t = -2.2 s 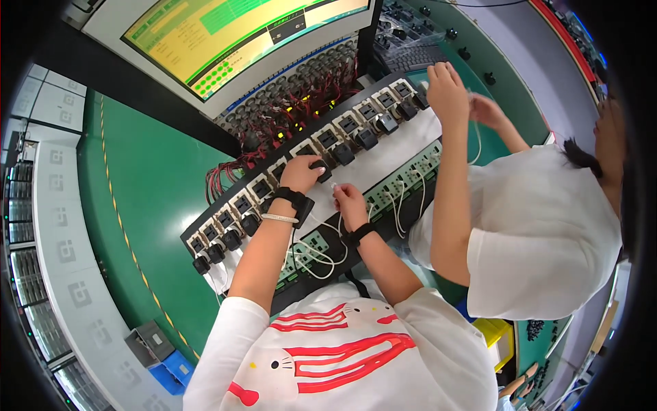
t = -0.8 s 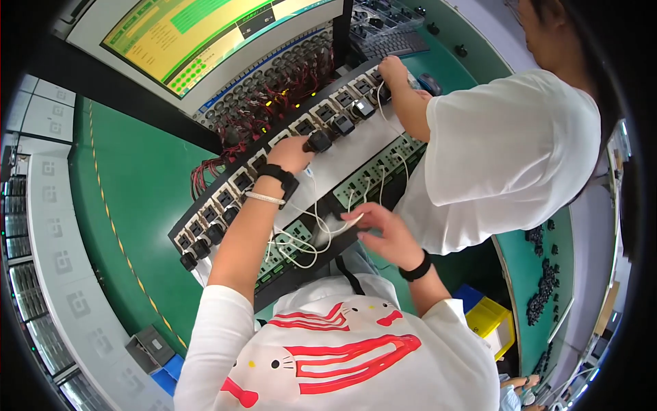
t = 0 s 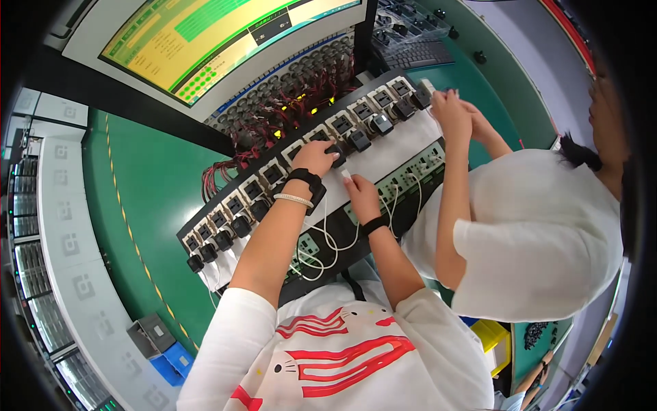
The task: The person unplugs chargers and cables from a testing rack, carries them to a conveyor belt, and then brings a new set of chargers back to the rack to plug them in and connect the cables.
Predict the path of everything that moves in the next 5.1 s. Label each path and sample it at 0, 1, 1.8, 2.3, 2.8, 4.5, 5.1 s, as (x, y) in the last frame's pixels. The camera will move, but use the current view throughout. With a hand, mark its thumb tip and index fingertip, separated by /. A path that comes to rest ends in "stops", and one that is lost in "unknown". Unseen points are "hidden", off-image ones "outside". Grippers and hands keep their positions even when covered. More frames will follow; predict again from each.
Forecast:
white USB cable: (351, 238) (354, 235) (341, 228) (340, 223) (340, 233) (362, 212) (311, 240)
right hand: (346, 179)/(350, 187) (353, 171)/(345, 181) (351, 173)/(346, 181) (353, 171)/(348, 182) (348, 168)/(346, 177) (381, 107)/(390, 114) (325, 210)/(324, 196)

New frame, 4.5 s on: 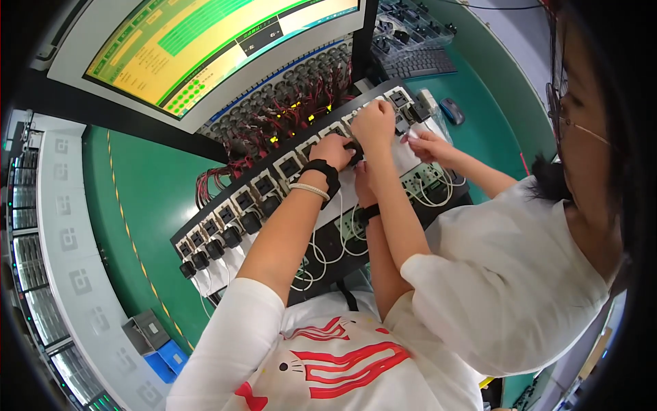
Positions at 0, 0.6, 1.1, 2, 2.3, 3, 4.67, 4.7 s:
black charger: (250, 222) (250, 222) (250, 222) (250, 222) (250, 222) (255, 218) (267, 229) (268, 228)
black charger: hidden (273, 208) (284, 280) (282, 340) (275, 245) (267, 227) hidden hidden
white USB cable: (313, 240) (313, 240) (299, 289) (302, 302) (307, 295) (301, 298) hidden hidden
white USB cable: (353, 228) (310, 245) stops
white USB cable: hidden (259, 269) (259, 269) (259, 269) (259, 269) (259, 269) (291, 287) (291, 287)
left hand: (353, 153)/(350, 142) (236, 290)/(236, 283) (272, 291)/(262, 272) (259, 351)/(262, 343) (267, 261)/(266, 244) (255, 235)/(262, 229) (278, 234)/(276, 217) (274, 233)/(270, 214)
right hand: (379, 118)/(388, 126) (316, 225)/(316, 211) (284, 284)/(279, 268) (321, 238)/(323, 239) (324, 296)/(324, 299) (302, 264)/(302, 243) (310, 286)/(310, 290) (311, 285)/(311, 288)

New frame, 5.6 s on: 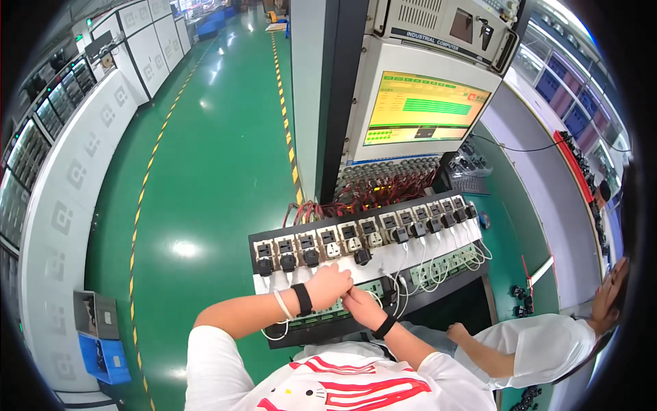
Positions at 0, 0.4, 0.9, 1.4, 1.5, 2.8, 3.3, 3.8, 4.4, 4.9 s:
black charger: (265, 266) (265, 266) (265, 266) (265, 266) (265, 266) (265, 266) (265, 266) (265, 266) (265, 266) (302, 279)
black charger: (287, 263) (287, 263) (287, 263) hidden hidden (284, 262) (321, 311) (242, 244) (338, 266) (338, 266)
black charger: (311, 258) (311, 258) (311, 258) (309, 254) (310, 255) (321, 274) stops
black charger: (340, 289) (302, 336) (338, 268) (338, 264) (338, 264) (338, 264) hidden hidden hidden hidden
white USB cable: (359, 296) (357, 318) (357, 299) (333, 315) (333, 315) hidden hidden hidden hidden hidden
white USB cable: (315, 286) (315, 286) (315, 286) (315, 286) (315, 286) (323, 319) hidden hidden hidden hidden
white USB cable: (284, 293) (284, 293) (284, 293) (284, 293) (284, 293) (284, 293) (324, 330) (350, 305) (330, 334) hidden
white USB cable: (269, 333) (269, 333) (269, 333) (269, 333) (269, 333) (269, 333) (269, 333) (269, 333) (269, 333) (293, 332)
left hand: (336, 292)/(342, 286) (286, 329)/(284, 322) (341, 283)/(347, 274) (308, 265)/(316, 262) (312, 266)/(320, 262) (282, 270)/(292, 267) (316, 323)/(317, 312) (247, 251)/(248, 242) (313, 257)/(306, 244) (307, 283)/(294, 283)
right hand: (342, 295)/(341, 292) (327, 332)/(326, 336) (348, 309)/(346, 313) (348, 305)/(361, 280) (345, 303)/(354, 279) (329, 321)/(331, 311) (320, 323)/(317, 322) (357, 318)/(354, 326) (344, 317)/(339, 322) (313, 318)/(314, 305)

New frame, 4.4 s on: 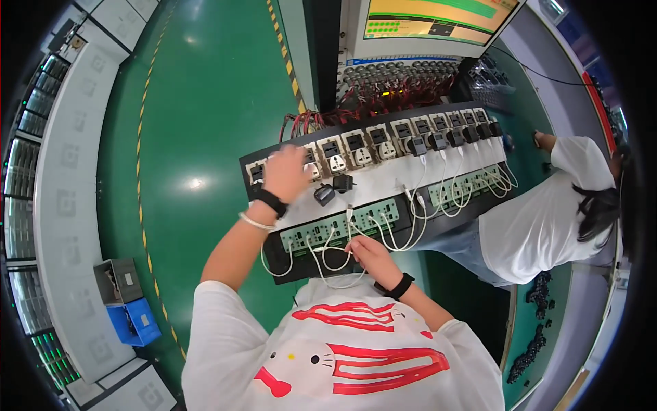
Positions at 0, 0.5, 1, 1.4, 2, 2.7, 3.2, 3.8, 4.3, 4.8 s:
black charger: (257, 193) (300, 203) (326, 281) (272, 187) (315, 194) (451, 301) (502, 342) (530, 311) (533, 315) (537, 292)
white USB cable: (265, 263) (296, 268) (326, 252) (322, 261) (336, 269) hidden hidden hidden hidden hidden
left hand: (314, 174)/(304, 160) (306, 208)/(292, 208) (314, 287)/(316, 276) (276, 195)/(265, 184) (318, 202)/(311, 185) (432, 304)/(443, 290) (490, 346)/(496, 338) (521, 316)/(521, 308) (525, 318)/(525, 310) (532, 295)/(529, 286)
right hand: (353, 244)/(348, 251) (316, 249)/(318, 232) (322, 282)/(322, 285) (341, 262)/(340, 268) (359, 270)/(358, 268) (423, 347)/(421, 346) (412, 352)/(409, 350) (500, 355)/(497, 354) (526, 361)/(526, 362) (524, 353)/(523, 358)

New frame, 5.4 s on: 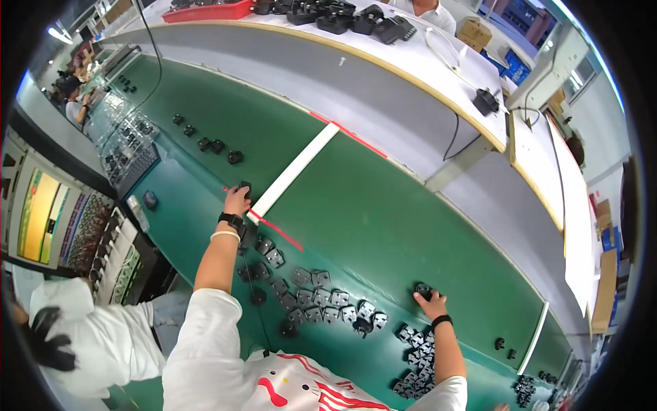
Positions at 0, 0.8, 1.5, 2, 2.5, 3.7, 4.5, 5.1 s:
black charger: (244, 190) (216, 165) (216, 165) (216, 165) (216, 165) (216, 165) (216, 165) hidden
bunch of black chargers: (423, 291) (339, 320) (401, 379) (381, 359) (383, 358) (375, 394) (217, 410) outside
black charger: (500, 343) (500, 343) (500, 343) (488, 324) (492, 335) (403, 387) (209, 407) outside
left hand: (246, 187)/(244, 189) (312, 287)/(322, 279) (391, 362)/(395, 356) (372, 358)/(372, 346) (375, 361)/(370, 351) (371, 371)/(377, 368) (214, 387)/(228, 386) outside
right hand: (415, 296)/(434, 291) (327, 336)/(349, 318) (480, 344)/(484, 335) (484, 323)/(489, 322) (491, 338)/(497, 334) (389, 390)/(401, 375) outside/(204, 399) outside/(174, 408)

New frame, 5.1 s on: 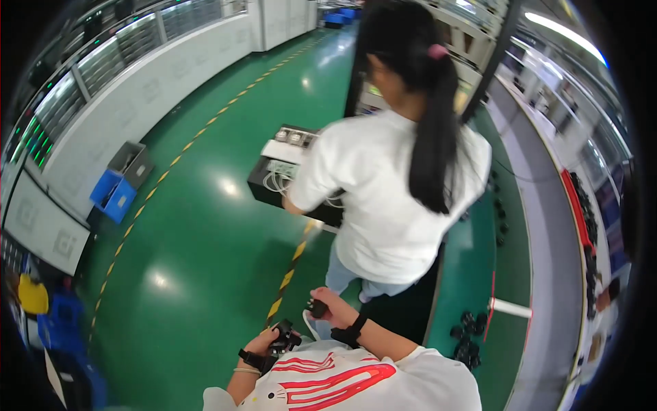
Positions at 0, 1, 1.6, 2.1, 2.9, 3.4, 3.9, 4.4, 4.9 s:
bunch of black chargers: (284, 338) (251, 238) (236, 157) (232, 162) (248, 161) (244, 157) (285, 130) (297, 139) (303, 140)
black charger: (317, 307) (305, 202) (300, 143) (298, 141) stops
black charger: hidden hidden hidden hidden (274, 144) (282, 143) (280, 144) (283, 153) (288, 152)
left hand: (277, 331)/(292, 328) (247, 227)/(255, 234) (237, 150)/(245, 158) (233, 160)/(237, 161) (253, 156)/(255, 161) (249, 149)/(252, 154) (289, 123)/(293, 126) (299, 140)/(304, 143) (301, 142)/(309, 144)
right hand: (313, 293)/(313, 296) (309, 212)/(302, 209) (302, 150)/(311, 153) (300, 149)/(312, 148) (271, 148)/(278, 142) (279, 147)/(289, 140) (276, 149)/(285, 140) (288, 152)/(289, 151) (283, 151)/(285, 153)

